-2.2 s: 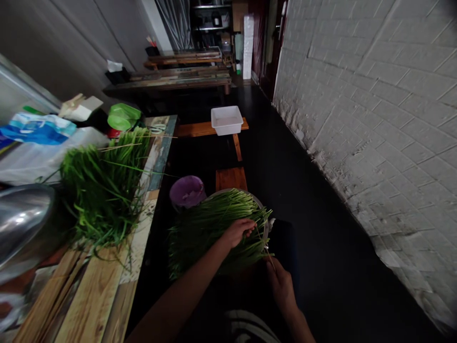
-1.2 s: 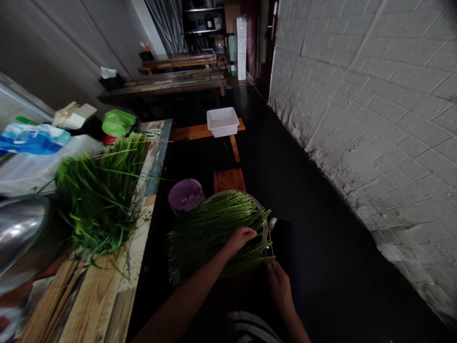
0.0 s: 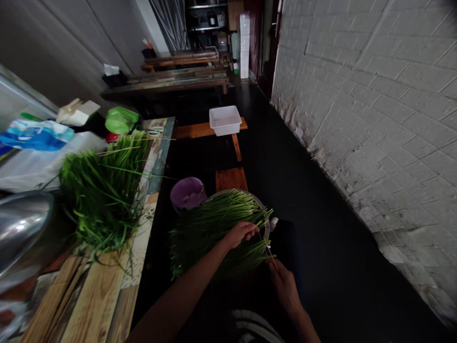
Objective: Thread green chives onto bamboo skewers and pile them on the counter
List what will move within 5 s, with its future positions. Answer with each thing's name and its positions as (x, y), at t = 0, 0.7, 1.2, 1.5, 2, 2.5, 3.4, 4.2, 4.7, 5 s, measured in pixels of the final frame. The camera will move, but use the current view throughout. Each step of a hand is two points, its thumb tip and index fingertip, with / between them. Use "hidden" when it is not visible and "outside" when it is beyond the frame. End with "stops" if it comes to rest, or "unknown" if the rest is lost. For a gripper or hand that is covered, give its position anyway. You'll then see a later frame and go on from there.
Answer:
left hand: (257, 224)/(258, 232) (261, 226)/(262, 226) (257, 218)/(259, 215) (258, 211)/(260, 212) (252, 215)/(254, 218) (257, 222)/(255, 225) (256, 222)/(258, 227) (260, 234)/(259, 238) (257, 230)/(257, 231) (260, 228)/(261, 226)
right hand: (270, 264)/(263, 261) (272, 261)/(267, 266) (272, 263)/(267, 264) (272, 263)/(266, 264) (267, 264)/(261, 262) (267, 262)/(262, 261) (266, 262)/(260, 263) (267, 260)/(261, 260) (275, 268)/(271, 273) (273, 266)/(270, 272)

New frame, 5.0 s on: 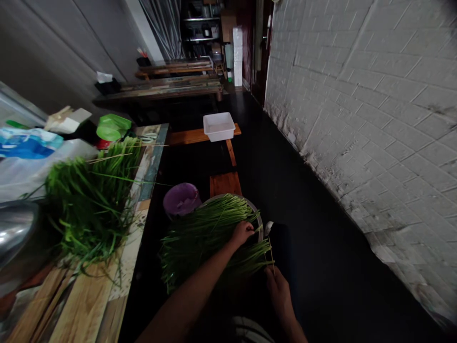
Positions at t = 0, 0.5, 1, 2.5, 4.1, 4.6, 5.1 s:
bamboo skewer threaded with green chives: (248, 257) (246, 255) (244, 254) (229, 223) hidden (228, 291) (228, 292)
left hand: (254, 232)/(256, 230) (256, 225)/(257, 230) (253, 225)/(255, 230) (228, 247)/(235, 234) (233, 251)/(234, 245) (230, 251)/(233, 245) (235, 256)/(237, 244)
right hand: (267, 270)/(264, 276) (266, 265)/(262, 270) (264, 263)/(260, 268) (249, 227)/(245, 232) unknown

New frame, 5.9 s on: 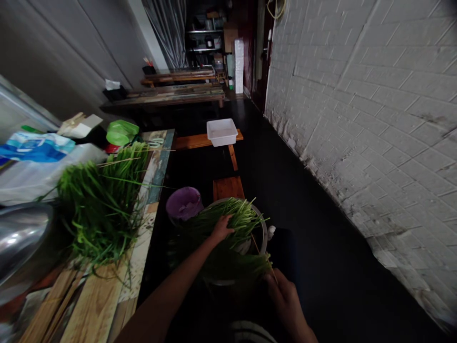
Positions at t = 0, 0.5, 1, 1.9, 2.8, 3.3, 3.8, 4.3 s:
bamboo skewer threaded with green chives: (241, 267) (248, 274) (256, 267) (247, 264) (244, 257) (240, 262) (247, 256) (242, 252)
right hand: (268, 276)/(266, 288) (271, 282)/(270, 294) (279, 274)/(279, 286) (269, 268)/(267, 276) (264, 260)/(263, 270) (259, 262)/(259, 272) (265, 258)/(265, 268) (261, 255)/(261, 264)

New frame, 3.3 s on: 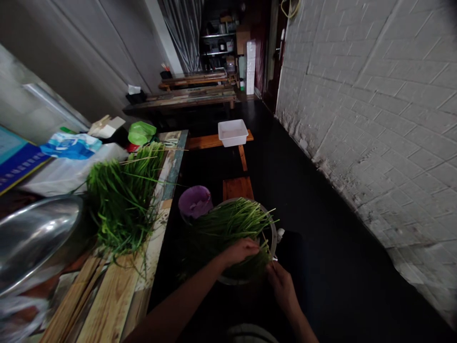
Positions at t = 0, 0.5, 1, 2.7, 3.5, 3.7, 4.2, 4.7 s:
bamboo skewer threaded with green chives: (248, 264) (256, 259) (250, 254) (252, 246) (245, 246) (244, 245) (239, 244) (231, 225)
left hand: (259, 246)/(259, 251) (252, 231)/(252, 231) (257, 221)/(259, 226) (247, 218)/(247, 218) (247, 218)/(250, 226) (250, 225)/(253, 231) (244, 245)/(252, 232) (213, 254)/(229, 241)
right hand: (268, 265)/(268, 276) (274, 262)/(274, 272) (270, 258)/(270, 268) (268, 263)/(264, 269) (263, 254)/(261, 264) (262, 250)/(259, 261) (258, 245)/(258, 255) (251, 222)/(250, 237)

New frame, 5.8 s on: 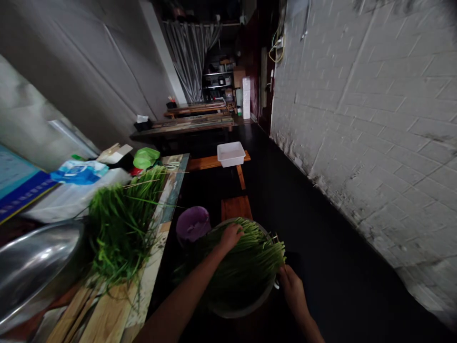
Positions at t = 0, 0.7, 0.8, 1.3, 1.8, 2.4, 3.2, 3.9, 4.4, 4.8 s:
bamboo skewer threaded with green chives: (256, 265) (248, 266) (247, 267) (246, 269) (253, 273) (253, 271) (248, 269) (249, 245) (255, 230) (249, 234)
bare bamboo skewer: hidden hidden hidden hidden hidden hidden hidden (291, 225) (311, 200) (305, 197)
left hand: (242, 232)/(243, 230) (252, 231)/(254, 235) (251, 232)/(254, 236) (250, 235)/(253, 240) (248, 239)/(250, 242) (253, 236)/(255, 239) (258, 245)/(257, 251) (243, 247)/(259, 238) (233, 268)/(253, 264) (236, 272)/(253, 263)
right hand: (280, 268)/(277, 276) (270, 270)/(269, 281) (269, 270)/(268, 281) (267, 273)/(267, 285) (275, 283)/(275, 295) (275, 283)/(273, 295) (269, 275)/(270, 288) (275, 237)/(276, 249) (297, 202)/(295, 210) (290, 202)/(285, 212)

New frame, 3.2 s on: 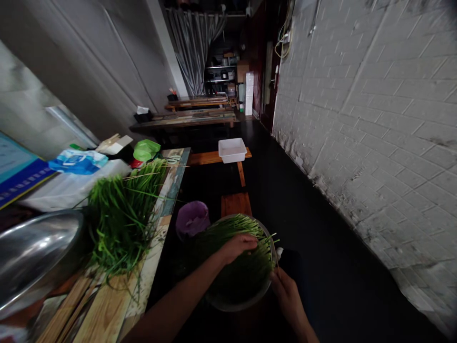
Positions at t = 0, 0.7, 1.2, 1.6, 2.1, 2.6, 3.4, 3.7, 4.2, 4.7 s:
bamboo skewer threaded with green chives: (248, 265) (253, 242) (260, 227) (254, 231) (143, 207) (115, 215) (119, 212) stops
bare bamboo skewer: hidden (296, 224) (317, 200) (312, 196) (290, 211) (275, 220) (294, 283) (286, 304) (271, 294) (274, 299)
left hand: (259, 242)/(258, 248) (246, 243)/(261, 235) (235, 263)/(254, 260) (238, 268)/(255, 260) (151, 229)/(166, 226) (129, 216)/(106, 204) (235, 282)/(238, 281) (226, 273)/(229, 276) (249, 275)/(256, 264) (255, 274)/(257, 276)
right hand: (270, 272)/(270, 284) (280, 235)/(279, 246) (303, 200)/(300, 209) (296, 200)/(290, 210) unknown

